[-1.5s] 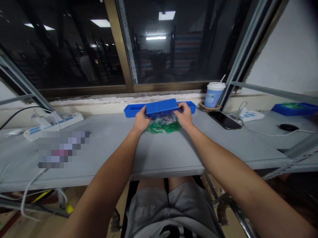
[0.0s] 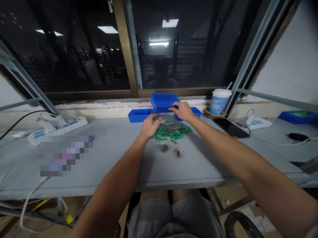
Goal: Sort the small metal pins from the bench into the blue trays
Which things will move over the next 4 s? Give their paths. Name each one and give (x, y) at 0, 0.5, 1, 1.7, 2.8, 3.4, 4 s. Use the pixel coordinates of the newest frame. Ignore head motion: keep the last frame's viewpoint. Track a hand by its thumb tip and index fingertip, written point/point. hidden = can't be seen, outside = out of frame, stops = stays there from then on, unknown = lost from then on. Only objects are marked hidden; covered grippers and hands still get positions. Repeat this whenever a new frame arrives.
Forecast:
blue plastic tray: (165, 103) (165, 112) (167, 117) stops
blue plastic tray: (194, 112) (194, 112) (190, 113) (193, 115) (181, 110) (172, 115) (171, 119)
left hand: (162, 117)/(159, 116) (177, 134)/(171, 127) (171, 125)/(167, 118) (165, 120)/(159, 115) (163, 106)/(165, 113) (158, 113)/(159, 111) (159, 123)/(159, 112)
right hand: (169, 109)/(170, 109) (170, 114)/(169, 113) (178, 113)/(179, 108) (191, 119)/(191, 117) (175, 117)/(174, 115) (179, 112)/(178, 113) (178, 123)/(179, 109)

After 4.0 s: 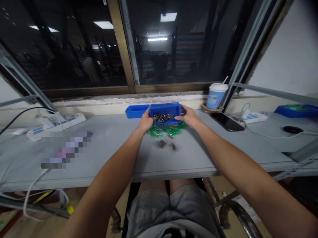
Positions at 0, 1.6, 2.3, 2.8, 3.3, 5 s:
blue plastic tray: (165, 113) (169, 104) (166, 107) (170, 99) (188, 109) (185, 108)
left hand: (155, 118)/(155, 107) (158, 125)/(160, 117) unknown
right hand: (174, 118)/(175, 104) (176, 106)/(183, 97) (180, 99)/(180, 100) (168, 110)/(173, 106) (185, 112)/(191, 109) (167, 131)/(164, 119)

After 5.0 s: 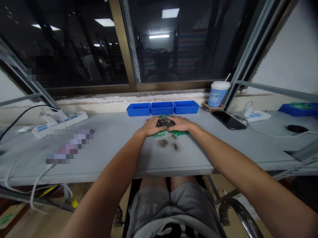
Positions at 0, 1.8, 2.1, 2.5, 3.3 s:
left hand: (166, 127)/(162, 120) (164, 123)/(167, 117) (156, 122)/(163, 114) (161, 127)/(166, 121) (165, 120)/(160, 118)
right hand: (168, 129)/(165, 117) (169, 122)/(168, 115) (178, 117)/(175, 108) (177, 120)/(173, 107) (181, 116)/(185, 113)

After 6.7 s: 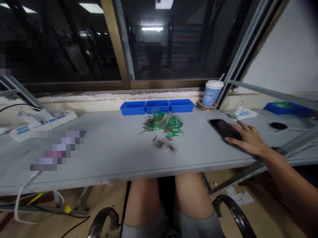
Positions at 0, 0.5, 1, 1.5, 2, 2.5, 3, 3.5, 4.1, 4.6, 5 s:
right hand: (226, 136)/(229, 124) (243, 136)/(241, 128) (242, 134)/(237, 129) (223, 137)/(220, 128) (229, 137)/(226, 127) (234, 139)/(233, 131) (229, 143)/(236, 126) (225, 142)/(227, 128) (227, 140)/(230, 127) (161, 116)/(166, 109) (162, 116)/(162, 114)

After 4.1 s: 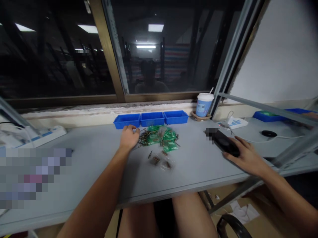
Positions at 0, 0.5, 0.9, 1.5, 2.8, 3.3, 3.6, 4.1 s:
left hand: (137, 129)/(136, 128) (151, 136)/(149, 131) (148, 128)/(145, 125) (153, 132)/(152, 129) (149, 128)/(150, 130) (154, 140)/(153, 129) (146, 134)/(150, 127) (159, 130)/(156, 123)
right hand: (224, 152)/(226, 138) (157, 129)/(162, 121) (158, 129)/(157, 127) (155, 134)/(157, 128) (157, 128)/(158, 124) (155, 140)/(150, 128) (155, 135)/(153, 126) unknown

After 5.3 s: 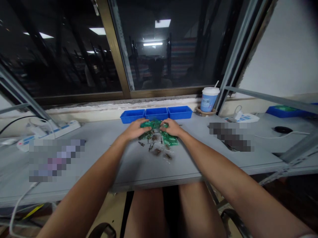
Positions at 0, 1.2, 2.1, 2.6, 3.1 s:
left hand: (151, 128)/(149, 120) (148, 124)/(142, 124) (142, 120)/(137, 126) (141, 124)/(137, 122) unknown
right hand: (160, 129)/(160, 126) (156, 131)/(161, 118) (226, 132)/(219, 124) (242, 153)/(237, 143) (237, 156)/(233, 147)

